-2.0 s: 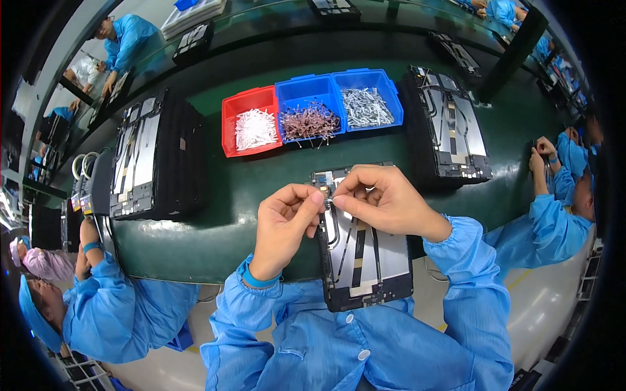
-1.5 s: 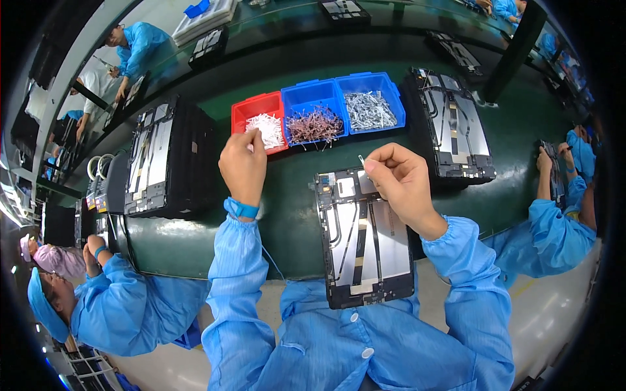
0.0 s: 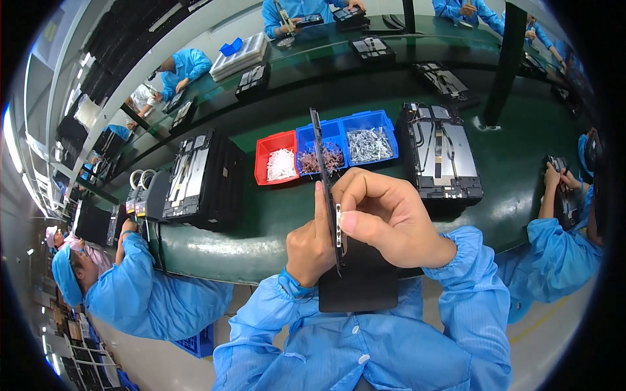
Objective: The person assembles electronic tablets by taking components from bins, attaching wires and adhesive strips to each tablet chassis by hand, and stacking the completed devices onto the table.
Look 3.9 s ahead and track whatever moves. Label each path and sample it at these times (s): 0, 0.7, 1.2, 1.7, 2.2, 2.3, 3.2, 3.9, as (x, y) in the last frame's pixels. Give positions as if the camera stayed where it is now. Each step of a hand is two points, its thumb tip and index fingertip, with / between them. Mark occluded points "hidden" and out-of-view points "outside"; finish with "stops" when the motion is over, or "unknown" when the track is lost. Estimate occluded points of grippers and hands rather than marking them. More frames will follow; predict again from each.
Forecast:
tablet chassis: (328, 191) (334, 191) (338, 192) (347, 192) (311, 197) (339, 221) (381, 235) (467, 149)
small silver strip: (338, 225) (345, 227) (348, 227) (358, 230) hidden hidden hidden hidden
left hand: (344, 231)/(334, 226) (345, 234)/(337, 227) (338, 225)/(337, 226) (341, 230)/(339, 215) (325, 250)/(330, 238) (334, 253)/(339, 238) (333, 244)/(325, 213) (311, 167)/(308, 167)
right hand: (343, 226)/(345, 221) (348, 225)/(355, 224) (351, 215)/(351, 211) (360, 218)/(360, 199) (385, 201)/(382, 157) (393, 223)/(392, 185) (423, 243)/(434, 215) (486, 141)/(485, 135)

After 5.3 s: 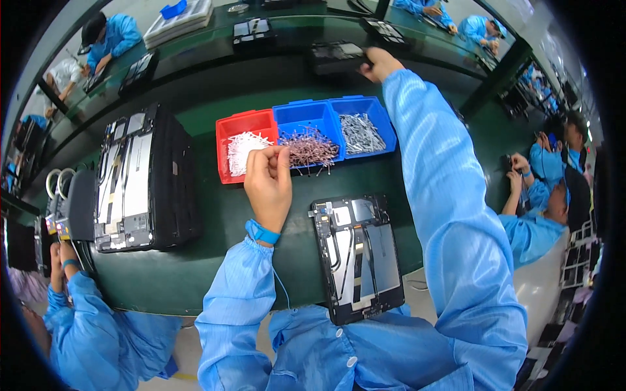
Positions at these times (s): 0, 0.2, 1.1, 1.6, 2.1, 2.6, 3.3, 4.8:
tablet chassis: (337, 56) (338, 33) hidden hidden hidden (492, 178) stops
thin pink wire: (277, 149) (285, 166) (342, 277) (350, 280) (338, 265) (338, 254) (325, 239) (329, 236)
left hand: (274, 155)/(269, 159) (286, 153)/(282, 154) (340, 277)/(342, 276) (356, 283)/(354, 280) (334, 269)/(330, 266) (329, 258)/(328, 250) (316, 239)/(312, 236) (321, 233)/(315, 229)
right hand: (347, 55)/(348, 54) (369, 24)/(367, 25) (405, 276)/(414, 245) (403, 260)/(408, 228) (399, 259)/(404, 222) (351, 258)/(349, 252) (341, 244)/(347, 238) (345, 229)/(349, 224)

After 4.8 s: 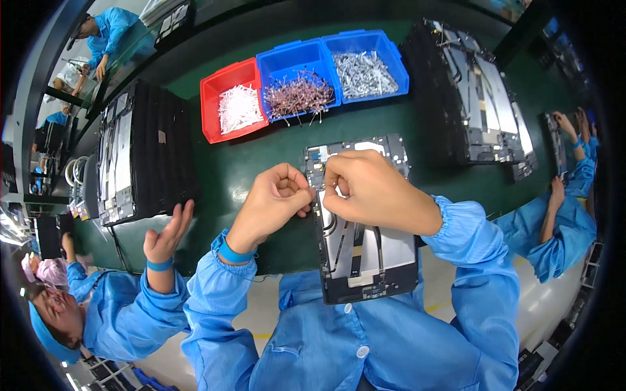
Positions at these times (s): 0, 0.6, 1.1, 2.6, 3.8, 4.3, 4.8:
tablet chassis: (362, 221) (362, 221) (362, 221) (362, 221) (341, 233) (326, 136) (328, 128)
small silver strip: hidden hidden hidden (329, 183) (446, 117) (424, 257) (420, 247)
left hand: (311, 191)/(306, 187) (299, 188)/(295, 188) (295, 180)/(292, 181) (317, 172)/(317, 175) (328, 235)/(329, 226) (352, 198)/(345, 192) (350, 198)/(335, 161)
right hand: (334, 187)/(339, 181) (362, 82)/(364, 81) (366, 65)/(367, 60) (345, 183)/(344, 178) (464, 125)/(448, 122) (444, 257)/(430, 234) (436, 245)/(429, 228)

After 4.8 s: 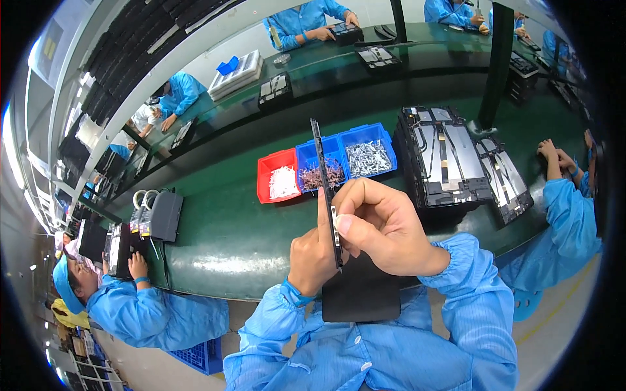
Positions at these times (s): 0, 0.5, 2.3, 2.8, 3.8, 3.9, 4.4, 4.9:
tablet chassis: (328, 194) (330, 197) (313, 210) (363, 265) (456, 156) (460, 158) (477, 173) (209, 224)
stack of tablet chassis with foam pads: (437, 164) (437, 164) (437, 164) (437, 164) (440, 162) (445, 163) (457, 177) (229, 228)
left hand: (346, 241)/(331, 213) (351, 241)/(343, 236) (327, 254)/(326, 243) (336, 272)/(322, 246) (427, 159)/(405, 160) (422, 168)/(407, 173) (432, 201)/(409, 182) (179, 280)/(186, 266)
right hand: (341, 224)/(343, 221) (342, 230)/(346, 227) (384, 213)/(377, 178) (404, 269)/(406, 248) (503, 151)/(485, 162) (512, 156)/(486, 164) (531, 210)/(514, 197) (237, 256)/(261, 207)

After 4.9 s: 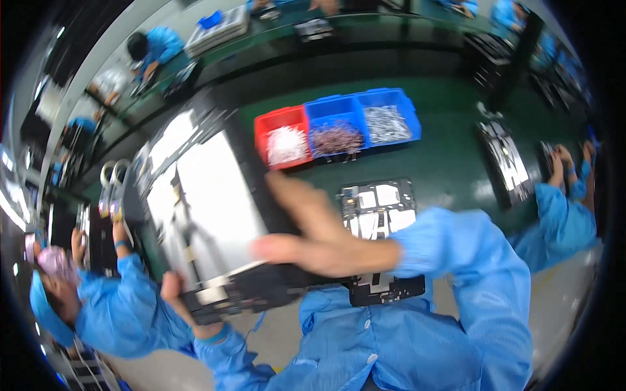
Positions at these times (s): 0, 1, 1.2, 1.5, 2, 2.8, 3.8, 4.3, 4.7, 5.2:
tablet chassis: (203, 210) (146, 194) stops
stack of tablet chassis with foam pads: (225, 210) (168, 197) stops
thin pink wire: hidden hidden hidden hidden (326, 158) (345, 204) (338, 228) stops
left hand: (167, 285)/(171, 263) (149, 275)/(155, 263) (269, 228)/(268, 224) (322, 174)/(324, 164) (322, 166)/(323, 157) (336, 210)/(337, 201) (332, 227)/(329, 229) stops
right hand: (255, 254)/(266, 181) (318, 147)/(308, 153) (409, 136)/(403, 138) (419, 161)/(413, 164) (416, 161)/(409, 164) (355, 209)/(355, 205) (351, 230)/(357, 224) stops

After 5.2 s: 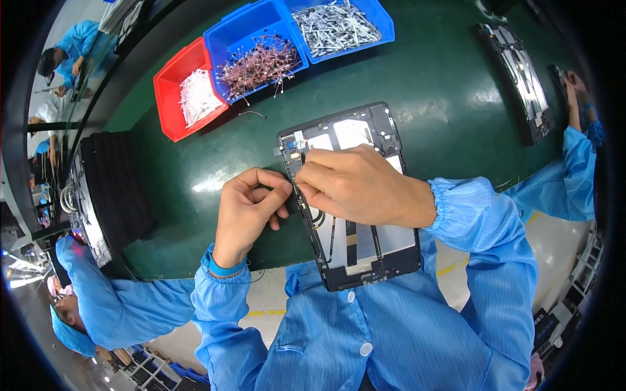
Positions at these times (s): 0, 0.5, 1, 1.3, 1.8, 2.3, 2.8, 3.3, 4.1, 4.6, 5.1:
tablet chassis: (352, 198) (352, 198) (352, 198) (352, 198) (352, 198) (352, 198) (352, 198) (352, 198) (352, 198) (314, 195) (269, 137)
small silver strip: hidden hidden hidden hidden hidden (354, 16) (320, 149) (316, 150) (379, 166) (405, 173) (286, 288)
left hand: (288, 185)/(285, 186) (289, 186)/(285, 185) (298, 178)/(289, 175) (300, 177)/(291, 175) (286, 169)/(283, 174) (295, 142)/(288, 147) (305, 138)/(312, 138) (301, 135)/(316, 143) (298, 207)/(280, 181) (313, 226)/(310, 208) (305, 190)/(293, 189)
right hand: (310, 190)/(313, 181) (316, 188)/(317, 183) (321, 173)/(324, 166) (342, 37)/(347, 31) (340, 37)/(340, 36) (339, 19)/(342, 13) (332, 148)/(330, 143) (330, 154)/(329, 145) (381, 166)/(384, 165) (418, 177)/(413, 167) (297, 285)/(305, 279)

